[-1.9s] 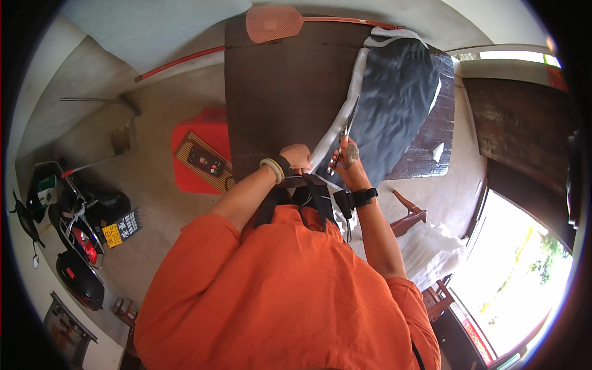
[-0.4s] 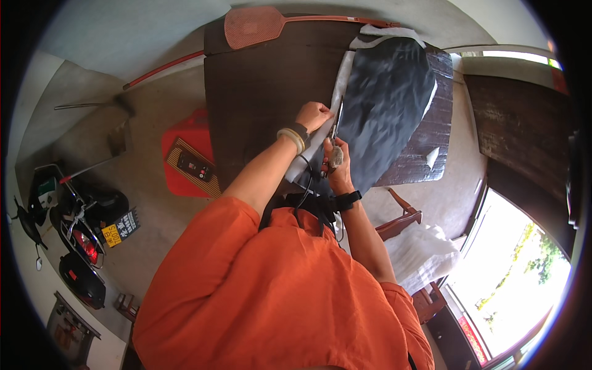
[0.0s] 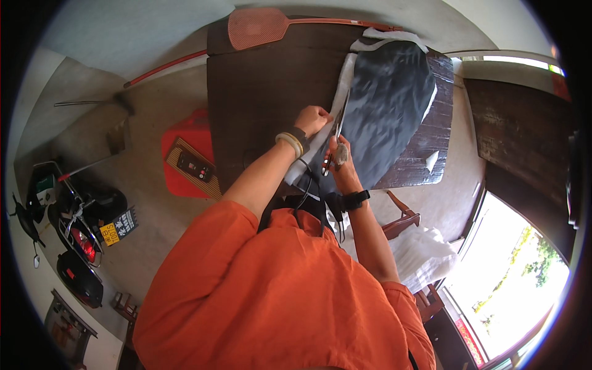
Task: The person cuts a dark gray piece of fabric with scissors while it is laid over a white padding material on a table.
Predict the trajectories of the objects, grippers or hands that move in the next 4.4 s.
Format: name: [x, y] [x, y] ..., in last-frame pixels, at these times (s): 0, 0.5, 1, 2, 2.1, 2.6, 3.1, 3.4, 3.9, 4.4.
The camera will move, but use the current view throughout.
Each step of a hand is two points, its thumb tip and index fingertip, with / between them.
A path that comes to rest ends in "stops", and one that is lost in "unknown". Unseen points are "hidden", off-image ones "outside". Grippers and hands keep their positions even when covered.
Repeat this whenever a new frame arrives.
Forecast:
metal scissors: [337, 135] [340, 129] [342, 122] [344, 113] [345, 112] [344, 109] [345, 104] [344, 104] [399, 149] [413, 150]
white padding sheet: [431, 100] [430, 98] [429, 96] [429, 93] [429, 92] [427, 89] [333, 124] stops
long white padding strip: [333, 117] [334, 119] [332, 120] [332, 116] [332, 116] [329, 117] [326, 116] [300, 117] [272, 111] [266, 126]
left hand: [331, 116]/[326, 115] [333, 118]/[327, 118] [330, 119]/[325, 120] [327, 112]/[324, 112] [328, 113]/[325, 113] [327, 113]/[323, 113] [319, 118]/[316, 118] [296, 116]/[296, 115] [265, 101]/[266, 100] [340, 43]/[345, 37]
right hand: [334, 137]/[333, 133] [335, 127]/[337, 127] [338, 124]/[339, 121] [342, 111]/[340, 112] [342, 109]/[340, 111] [339, 109]/[341, 108] [341, 101]/[342, 102] [331, 104]/[341, 99] [385, 145]/[401, 143] [397, 150]/[418, 148]

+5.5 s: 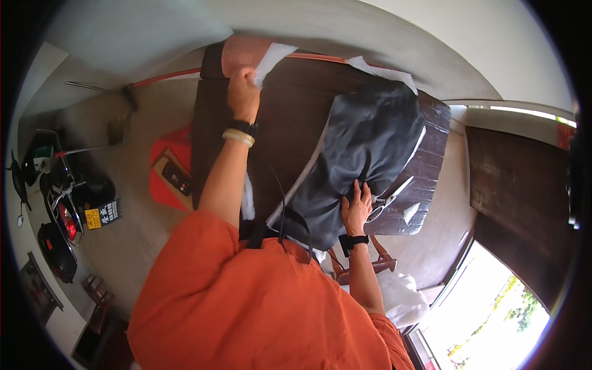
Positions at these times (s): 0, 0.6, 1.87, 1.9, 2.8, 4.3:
long white padding strip: [248, 196] [248, 196] [248, 196] [248, 196] [248, 196] [251, 129]
tapered white padding scrap: [271, 59] [272, 93] stops
curved white padding scrap: [386, 73] [386, 73] [386, 73] [386, 73] [386, 73] [383, 44]
left hand: [252, 71]/[252, 69] [237, 131]/[225, 120] [201, 188]/[191, 182] [201, 188]/[191, 182] [185, 190]/[173, 177] [244, 169]/[236, 157]
right hand: [345, 198]/[358, 179] [335, 154]/[335, 143] [270, 186]/[263, 174] [271, 186]/[264, 174] [354, 119]/[355, 109] [369, 60]/[373, 51]

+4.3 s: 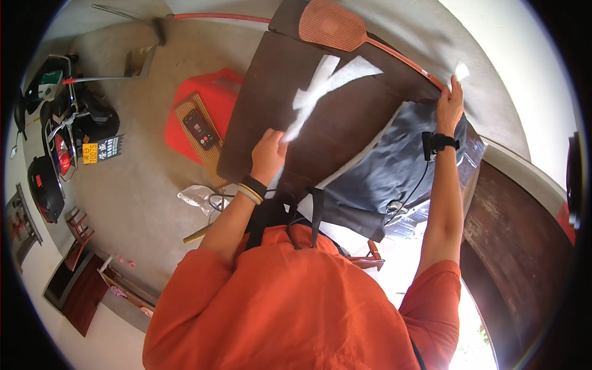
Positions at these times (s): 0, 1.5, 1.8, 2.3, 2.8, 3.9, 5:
dark gray fabric piece: [393, 166] [393, 166] [393, 166] [393, 166] [393, 166] [407, 114] [416, 119]
white padding sheet: [356, 159] [356, 159] [356, 159] [356, 159] [356, 159] [346, 189] [340, 265]
long white padding strip: [308, 100] [309, 238] [279, 222] hidden hidden hidden hidden
tapered white padding scrap: [353, 71] [353, 71] [353, 71] [299, 167] [300, 163] hidden hidden
curved white padding scrap: [460, 73] [302, 210] [316, 211] hidden hidden hidden hidden
left hand: [286, 139]/[282, 125] [299, 222]/[298, 213] [288, 220]/[279, 217] [290, 207]/[274, 207] [287, 191]/[270, 194] [311, 211]/[305, 206] [322, 311]/[318, 316]
right hand: [444, 82]/[449, 75] [306, 220]/[299, 214] [354, 200]/[349, 191] [403, 190]/[410, 180] [413, 198]/[415, 193] [410, 124]/[410, 117] [317, 282]/[303, 288]

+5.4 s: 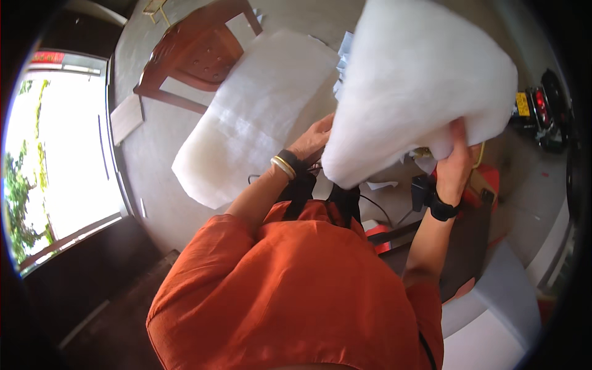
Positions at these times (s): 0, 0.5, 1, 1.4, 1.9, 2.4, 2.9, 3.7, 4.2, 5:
white padding sheet: [416, 88] [289, 53] [252, 123] [237, 119] [229, 119] stops
white padding sheet: hidden hidden hidden hidden hidden hidden hidden [414, 117] [424, 112] [433, 103]
white padding sheet: [425, 102] [425, 102] [425, 102] [425, 102] [425, 102] [425, 102] [420, 96] [414, 149] [439, 111] [439, 111]
left hand: [341, 127]/[347, 112] [274, 150]/[272, 142] [210, 193]/[203, 195] [211, 191]/[190, 203] [321, 112]/[314, 97] [392, 111]/[379, 103] [398, 111]/[383, 95] [389, 143]/[387, 130] [413, 148]/[417, 137] [422, 120]/[417, 122]
right hand: [462, 116]/[461, 103] [337, 13]/[323, 13] [294, 93]/[300, 90] [297, 84]/[304, 76] [391, 142]/[389, 140] [422, 167]/[420, 165] [415, 150]/[409, 151] [423, 168]/[427, 167] [420, 133]/[421, 135] [434, 128]/[429, 134]

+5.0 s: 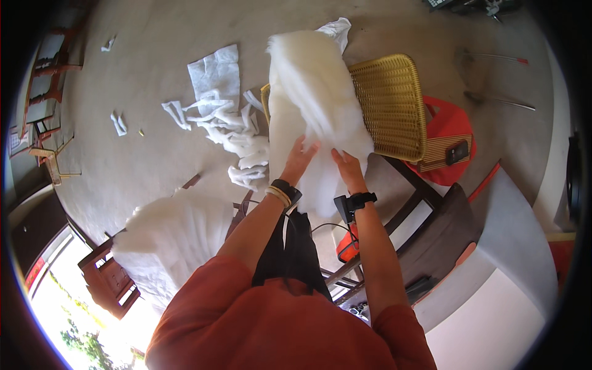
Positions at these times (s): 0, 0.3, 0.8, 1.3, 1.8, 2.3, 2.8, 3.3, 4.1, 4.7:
dark gray fabric piece: [418, 289] [418, 289] [418, 289] [418, 289] [418, 289] [418, 289] [399, 292] [435, 343] [428, 346] [429, 320]
white padding sheet: [319, 97] [327, 93] [429, 157] [447, 250] [434, 294] [440, 290] stops
left hand: [314, 139]/[312, 140] [308, 140]/[301, 146] [293, 143]/[275, 124] [441, 211]/[441, 201] [455, 247]/[461, 234] [436, 239]/[454, 240] [413, 245]/[427, 248] [415, 248]/[427, 250] [431, 302]/[427, 306] [412, 292]/[392, 292]
right hand: [333, 148]/[333, 151] [362, 148]/[366, 149] [455, 257]/[469, 238] [412, 316]/[428, 307] [377, 321]/[391, 315] [376, 300]/[379, 298] [370, 302]/[361, 306] [417, 361]/[414, 359] [397, 363]/[403, 361] [391, 344]/[396, 342]

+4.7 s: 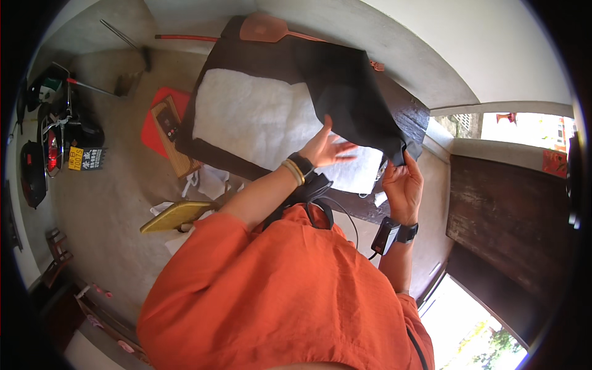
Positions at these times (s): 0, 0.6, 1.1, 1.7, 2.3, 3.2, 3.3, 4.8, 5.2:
metal scissors: [380, 173] [380, 173] [380, 173] [380, 173] [380, 173] [380, 173] [380, 173] [417, 181] [374, 160]
dark gray fabric piece: [350, 97] [301, 102] [289, 125] [286, 126] [290, 130] [288, 129] [287, 129] [305, 124] [320, 124]
white padding sheet: [268, 125] [268, 125] [268, 125] [268, 125] [268, 125] [300, 85] [299, 85] [313, 81] [329, 83]
left hand: [328, 114]/[343, 131] [251, 91]/[249, 84] [226, 122]/[223, 123] [214, 127]/[212, 130] [210, 127]/[208, 130] [210, 127]/[206, 129] [209, 128]/[205, 129] [259, 137]/[258, 141] [287, 142]/[287, 151]
right hand: [409, 154]/[405, 146] [388, 165]/[391, 155] [363, 177]/[365, 170] [369, 171]/[370, 171] [369, 174]/[373, 171] [379, 170]/[383, 165] [380, 172]/[384, 168] [418, 173]/[424, 172] [371, 155]/[370, 145]

